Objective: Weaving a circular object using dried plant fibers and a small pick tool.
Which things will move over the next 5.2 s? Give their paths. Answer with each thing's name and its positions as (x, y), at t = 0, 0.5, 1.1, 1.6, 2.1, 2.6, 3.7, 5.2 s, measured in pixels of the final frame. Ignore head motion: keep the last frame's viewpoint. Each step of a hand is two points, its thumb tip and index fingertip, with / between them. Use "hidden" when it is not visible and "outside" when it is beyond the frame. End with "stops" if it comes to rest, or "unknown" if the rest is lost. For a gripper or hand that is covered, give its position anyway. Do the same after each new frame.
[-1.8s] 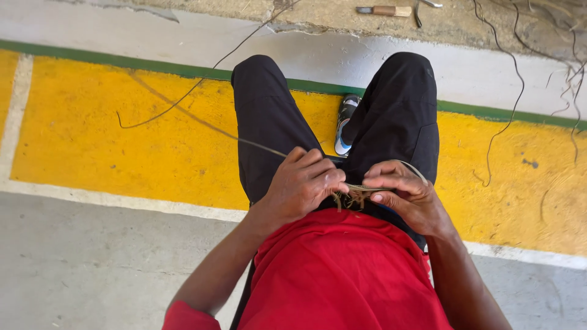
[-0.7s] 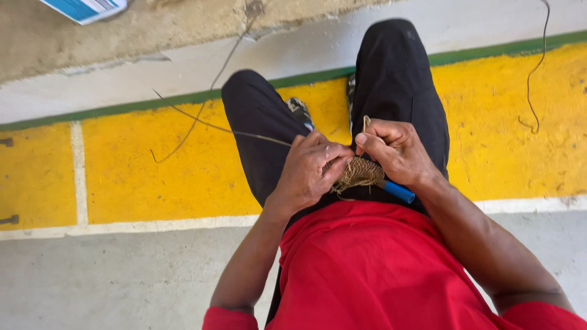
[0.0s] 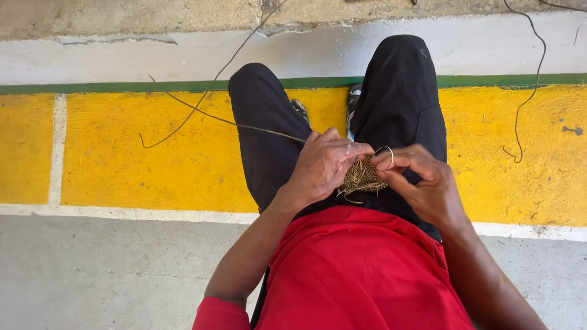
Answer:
round woven fiber disc with trailing strands: (362, 174) (317, 157) (355, 169) (357, 170) (359, 170) (359, 165) stops
blue-handled pick tool: (378, 180) (359, 174) (390, 181) (389, 190) (392, 196) (386, 185) (390, 192) (386, 186)
left hand: (353, 162)/(370, 150) (303, 136)/(309, 128) (356, 164)/(348, 156) (356, 165)/(349, 157) (358, 171)/(352, 167) (360, 165)/(352, 153) (362, 167)/(357, 161) (360, 170)/(361, 165)
right hand: (382, 173)/(383, 157) (366, 187)/(359, 171) (382, 189)/(397, 185) (379, 197)/(374, 167) (378, 203)/(376, 176) (372, 190)/(368, 162) (376, 197)/(374, 170) (377, 191)/(367, 167)

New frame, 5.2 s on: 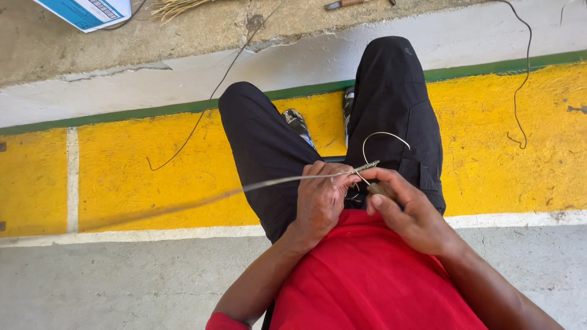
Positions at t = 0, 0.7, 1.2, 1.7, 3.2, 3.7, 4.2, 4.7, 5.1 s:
left hand: (355, 179)/(355, 173) (356, 178)/(354, 172) (354, 180)/(352, 170) (348, 175)/(348, 162) (356, 188)/(355, 176) (357, 187)/(357, 173) (358, 185)/(358, 174) (355, 179)/(354, 164) (361, 187)/(359, 170)

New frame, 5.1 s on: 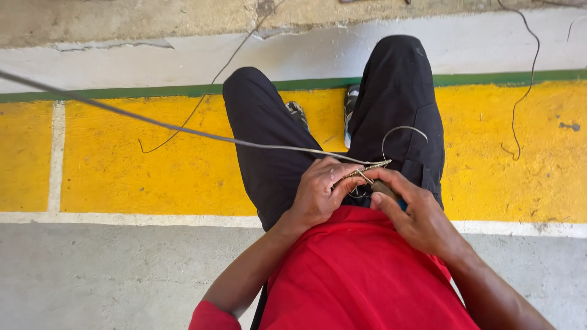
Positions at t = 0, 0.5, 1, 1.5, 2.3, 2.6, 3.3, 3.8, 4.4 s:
round woven fiber disc with trailing strands: (360, 172) (359, 172) (342, 162) (350, 170) (355, 189) (359, 183) (363, 181) (361, 177) (358, 177)
blue-handled pick tool: (386, 192) (383, 191) (385, 212) stops
left hand: (362, 183)/(361, 165) (357, 179)/(359, 162) (322, 145)/(327, 138) (331, 160)/(332, 151) (348, 188)/(359, 180) (353, 175)/(359, 166) (347, 173)/(360, 165) (356, 161)/(370, 154) (352, 162)/(368, 151)
right hand: (375, 198)/(368, 174) (370, 196)/(363, 171) (388, 218)/(390, 208) (376, 171)/(379, 158) (370, 198)/(370, 183) (365, 155)/(362, 154) (371, 142)/(373, 164) (381, 184)/(383, 169) (371, 166)/(376, 161)

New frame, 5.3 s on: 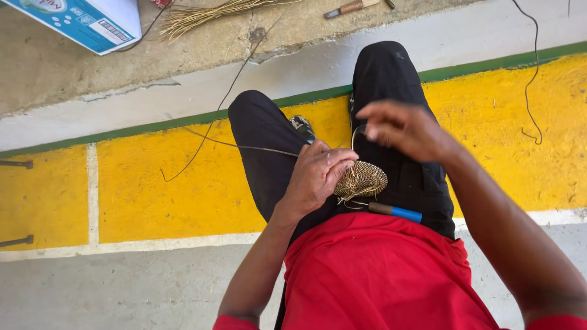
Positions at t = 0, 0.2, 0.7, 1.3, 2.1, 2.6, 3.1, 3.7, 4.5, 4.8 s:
right hand: (372, 133)/(364, 118) (354, 142)/(361, 143) (350, 131)/(365, 138) (378, 173)/(369, 165) (369, 174)/(369, 169) (367, 164)/(370, 156) (361, 167)/(366, 160) (358, 162)/(350, 158) (344, 132)/(367, 141) (345, 136)/(361, 142)

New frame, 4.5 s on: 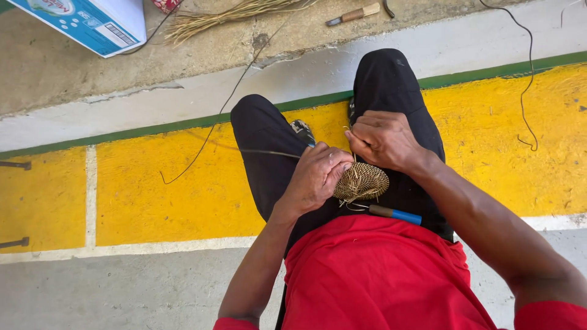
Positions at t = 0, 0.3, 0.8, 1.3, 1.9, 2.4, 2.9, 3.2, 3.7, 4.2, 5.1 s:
left hand: (348, 166)/(350, 163) (345, 166)/(349, 162) (343, 170)/(356, 158) (348, 167)/(359, 157) (346, 167)/(357, 155) (348, 168)/(361, 159) (348, 165)/(348, 158) (351, 168)/(352, 165) (346, 167)/(355, 159) (350, 174)/(361, 165) (348, 178)/(364, 166)
right hand: (347, 132)/(370, 142) (348, 137)/(363, 143) (367, 184)/(364, 177) (366, 171)/(369, 164) (359, 170)/(362, 164) (363, 159)/(356, 158) (365, 152)/(354, 143) (351, 139)/(372, 146) (370, 174)/(357, 168) (371, 177)/(377, 168) (364, 167)/(360, 161)

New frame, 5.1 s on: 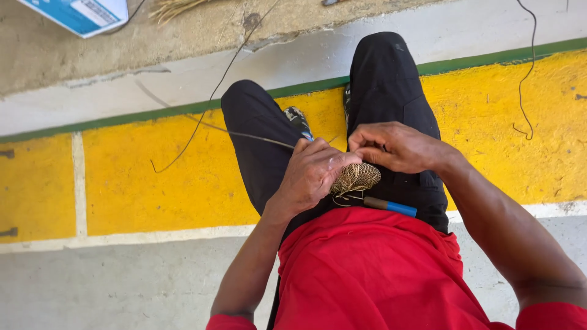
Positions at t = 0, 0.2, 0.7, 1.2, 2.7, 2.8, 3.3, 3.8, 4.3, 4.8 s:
round woven fiber disc with trailing strands: (354, 178) (352, 177) (355, 179) (345, 189) (351, 187) (351, 183) (351, 182) (357, 179) stops
left hand: (343, 168)/(359, 156) (347, 163)/(347, 154) (348, 168)/(349, 165) (335, 202)/(324, 188) (342, 187)/(341, 178) (344, 180)/(343, 174) (348, 174)/(347, 166) (351, 169)/(351, 163) (348, 166)/(364, 155) (350, 164)/(365, 153)
right hand: (359, 157)/(355, 149) (367, 135)/(362, 127) (341, 144)/(360, 145) (370, 203)/(364, 189) (376, 192)/(372, 181) (375, 189)/(371, 180) (366, 175)/(365, 170) (367, 148)/(369, 160) (368, 174)/(371, 165) (373, 170)/(376, 164)

